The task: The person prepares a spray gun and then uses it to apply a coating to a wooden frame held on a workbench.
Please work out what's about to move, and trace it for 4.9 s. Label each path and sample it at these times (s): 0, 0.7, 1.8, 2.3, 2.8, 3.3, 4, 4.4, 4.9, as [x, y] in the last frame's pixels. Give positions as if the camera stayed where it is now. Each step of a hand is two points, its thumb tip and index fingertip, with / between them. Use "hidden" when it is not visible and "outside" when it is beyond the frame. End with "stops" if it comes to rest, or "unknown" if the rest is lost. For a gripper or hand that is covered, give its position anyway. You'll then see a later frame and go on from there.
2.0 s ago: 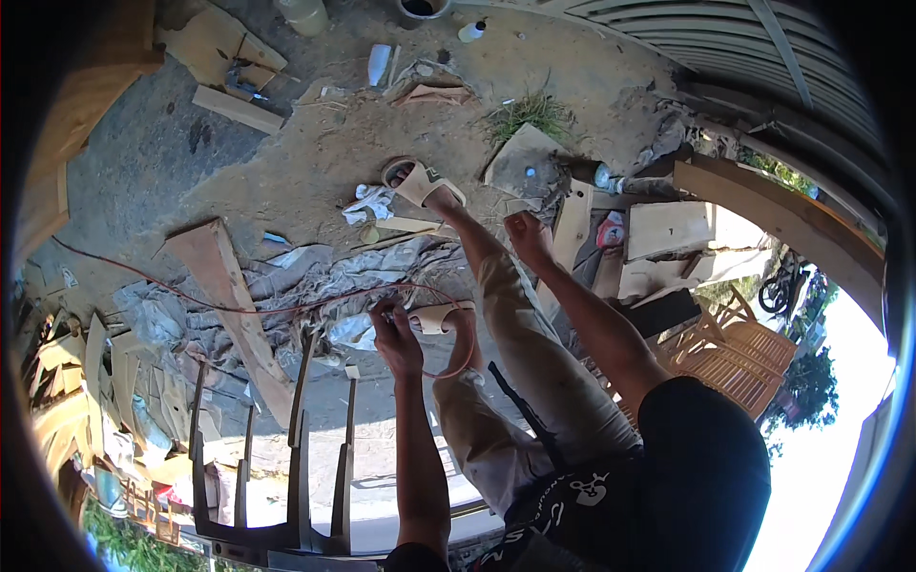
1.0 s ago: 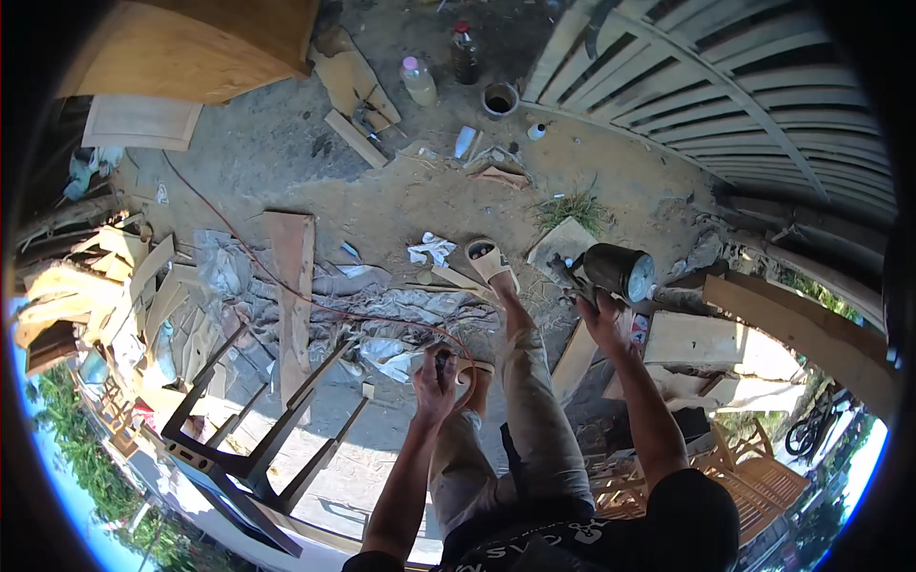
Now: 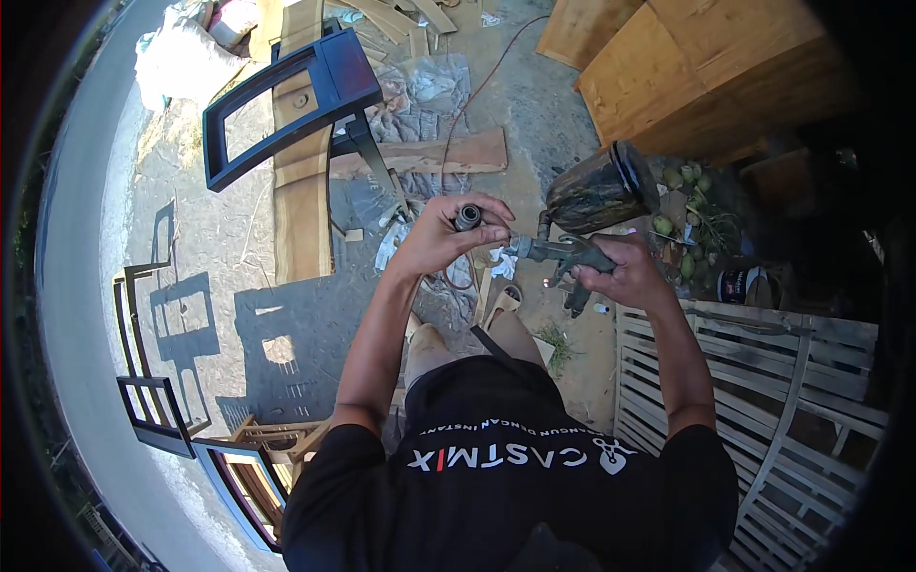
metal spray gun with paint cup: [572, 229] [553, 162] [220, 178] [176, 249] [190, 251] [217, 259] [235, 229] [227, 221] [248, 197]
orange air hose with coupler: [444, 164] [413, 195] [366, 196] [342, 179] [348, 202] [356, 203] [289, 326] [283, 328] [279, 311]
left hand: [500, 233]/[502, 223] [497, 261]/[495, 240] [354, 257]/[344, 247] [268, 303]/[275, 289] [253, 312]/[267, 287] [287, 309]/[289, 295] [283, 293]/[288, 284] [276, 283]/[281, 274] [272, 314]/[286, 308]
right hand: [581, 271]/[586, 260] [545, 194]/[541, 178] [235, 210]/[237, 201] [201, 284]/[202, 263] [201, 304]/[210, 300] [220, 297]/[236, 292] [231, 263]/[245, 259] [220, 250]/[240, 253] [240, 228]/[258, 236]

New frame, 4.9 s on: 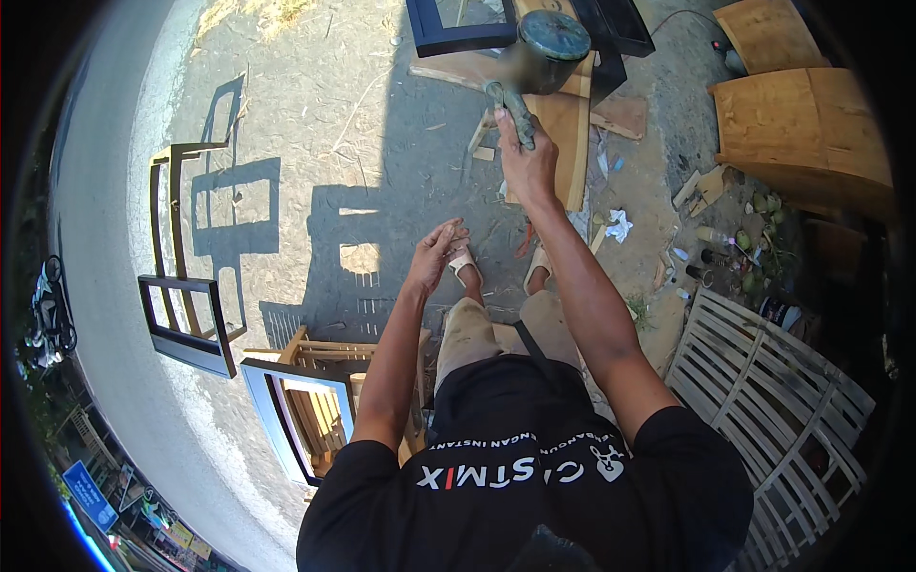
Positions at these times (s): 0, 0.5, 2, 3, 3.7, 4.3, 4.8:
metal spray gun with paint cup: [524, 83] [641, 97] [534, 55] [679, 37] outside outside outside
orange air hose with coupler: [527, 236] [599, 232] [569, 228] [732, 209] [651, 100] [634, 69] [623, 53]
left hand: [449, 227]/[460, 222] [417, 330]/[419, 333] [421, 324]/[425, 327] [537, 318]/[536, 323] [535, 301]/[538, 304] [574, 289]/[575, 291] [577, 289]/[579, 290]
right hand: [500, 114]/[510, 134] [618, 108]/[613, 119] [512, 89]/[528, 106] [681, 60]/[681, 78] outside/[506, 16] outside outside

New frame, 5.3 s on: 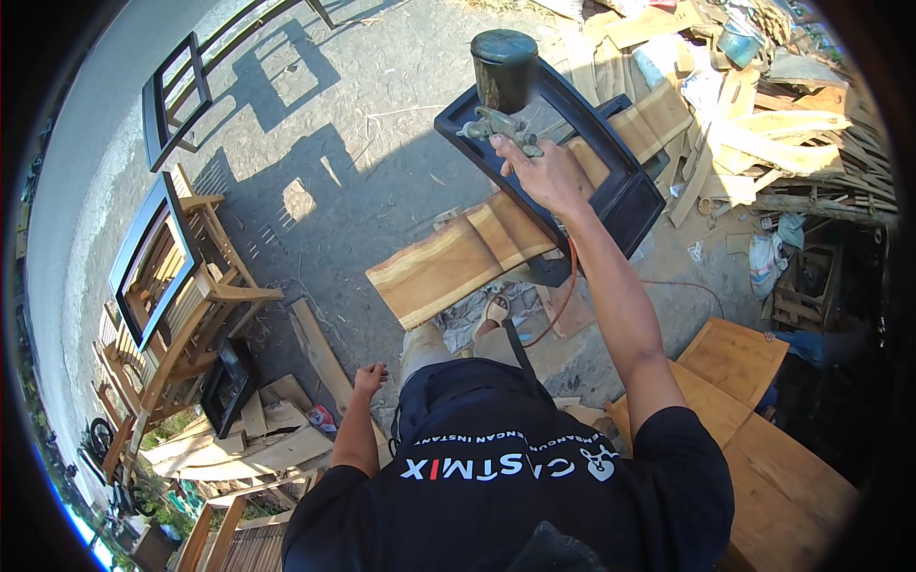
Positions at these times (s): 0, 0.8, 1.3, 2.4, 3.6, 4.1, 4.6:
metal spray gun with paint cup: [502, 109] [590, 71] [543, 123] [597, 104] [595, 116] [621, 165] [656, 203]
orange air hose with coupler: [564, 300] [570, 264] [580, 314] [568, 295] [549, 313] [548, 354] [545, 365]
left hand: [382, 363]/[385, 365] [379, 364]/[383, 366] [380, 367]/[383, 371] [388, 366]/[390, 368] [369, 359]/[372, 363] [363, 353]/[367, 357] [358, 342]/[360, 347]
right hand: [498, 137]/[509, 160] [570, 83]/[575, 105] [538, 149]/[539, 169] [580, 118]/[587, 134] [573, 128]/[580, 143] [599, 174]/[606, 193] [630, 206]/[630, 231]

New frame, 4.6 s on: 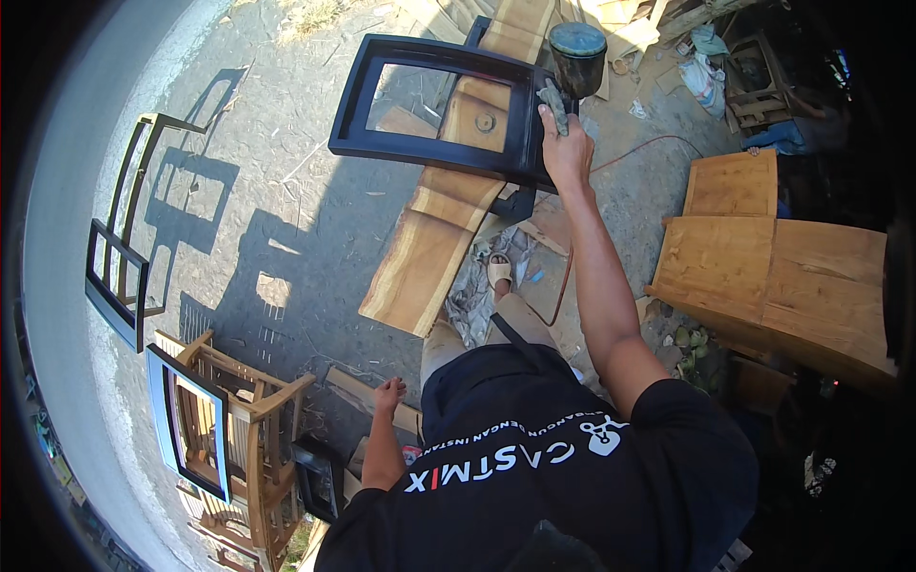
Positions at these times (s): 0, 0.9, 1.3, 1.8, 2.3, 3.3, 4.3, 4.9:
metal spray gun with paint cup: [563, 89] [452, 3] [580, 44] [659, 101] [658, 129] [677, 141] [644, 113] [651, 127]
orange air hose with coupler: [561, 293] [512, 205] [579, 253] [627, 268] [662, 271] [657, 280] [674, 231] [673, 233]
left hand: [397, 376]/[402, 379] [410, 388]/[415, 389] [404, 376]/[409, 378] [416, 368]/[418, 371] [448, 379]/[449, 380] [476, 414]/[477, 414] [552, 386]/[548, 389] [474, 289]/[450, 284]
right hand: [541, 107]/[557, 128] [438, 22]/[458, 44] [563, 57]/[571, 84] [649, 109]/[643, 125] [655, 149]/[649, 164] [671, 161]/[658, 168] [646, 132]/[637, 141] [654, 145]/[642, 156]

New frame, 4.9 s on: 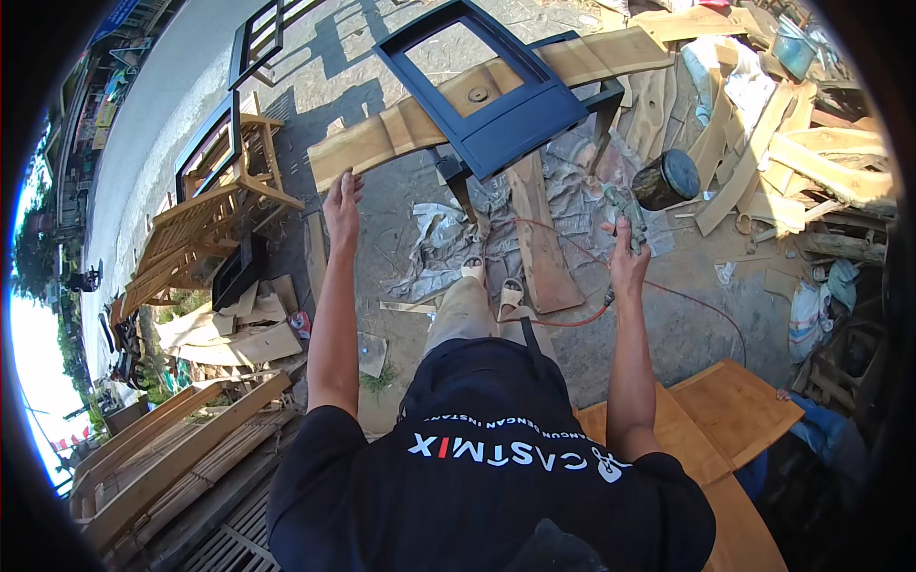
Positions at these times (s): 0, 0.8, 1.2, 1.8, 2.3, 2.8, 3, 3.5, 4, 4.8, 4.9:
metal spray gun with paint cup: [640, 203] [652, 138] [660, 109] [677, 109] [655, 56] [586, 10] [518, 18] [477, 5] [415, 30] [455, 21] [449, 24]
orange air hose with coupler: [572, 323] [594, 222] [646, 187] [690, 186] [682, 158] [644, 141] [593, 144] [551, 140] [520, 137] [535, 131] [535, 127]
left hand: [351, 176]/[354, 171] [402, 61]/[402, 76] [383, 76]/[369, 81] [448, 40]/[452, 56] [469, 123]/[474, 124] [517, 263]/[524, 265] [510, 309]/[518, 312] [484, 331]/[492, 336] [474, 324]/[483, 329] [468, 320]/[478, 325] [468, 320]/[477, 324]
right hand: [624, 219]/[610, 227] [638, 152]/[628, 160] [651, 126]/[641, 133] [674, 130]/[666, 136] [655, 76]/[649, 85] [584, 30]/[580, 39] [515, 36]/[518, 49] [466, 22]/[486, 35] [411, 46]/[429, 56] [448, 36]/[465, 47] [443, 37]/[460, 50]

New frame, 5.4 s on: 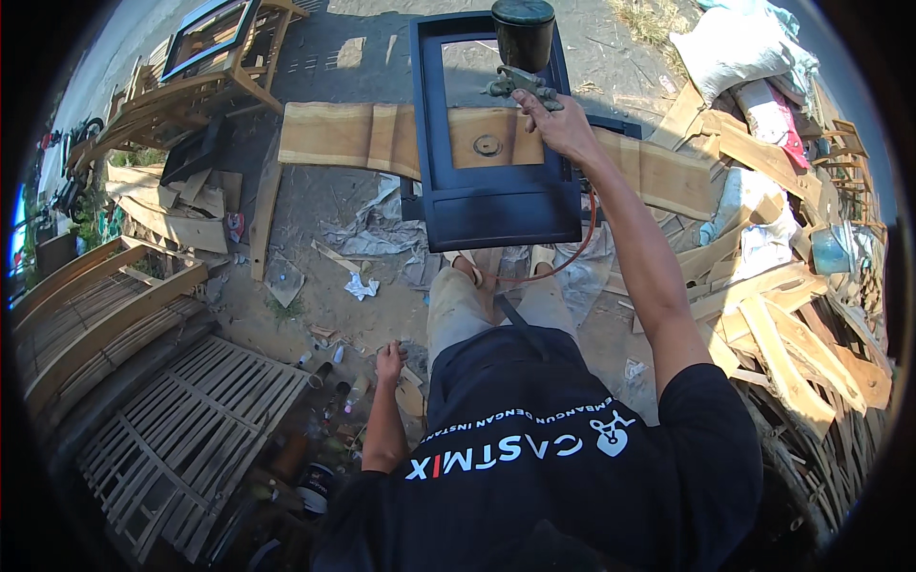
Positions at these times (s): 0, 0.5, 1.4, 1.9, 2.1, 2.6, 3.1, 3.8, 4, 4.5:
metal spray gun with paint cup: [522, 71] [530, 141] [510, 17] [517, 114] [517, 142] [508, 44] [489, 20] [548, 173] [527, 206] [408, 283]
orange air hose with coupler: [565, 263] [632, 268] [594, 217] [614, 260] [626, 268] [598, 232] [586, 210] [640, 296] [626, 318] hidden
left hand: [395, 339]/[402, 341] [453, 364]/[459, 366] [450, 365]/[457, 366] [457, 366]/[462, 367] [459, 366]/[464, 366] [458, 366]/[464, 367] [452, 367]/[459, 367] [468, 363]/[473, 362] [465, 356]/[469, 356] [409, 325]/[414, 325]
right hand: [516, 95]/[525, 113] [541, 171]/[545, 182] [500, 39]/[502, 43] [528, 139]/[539, 157] [533, 166]/[544, 181] [502, 69]/[514, 84] [482, 29]/[488, 36] [561, 208]/[563, 211] [538, 250]/[542, 240] [418, 320]/[435, 303]

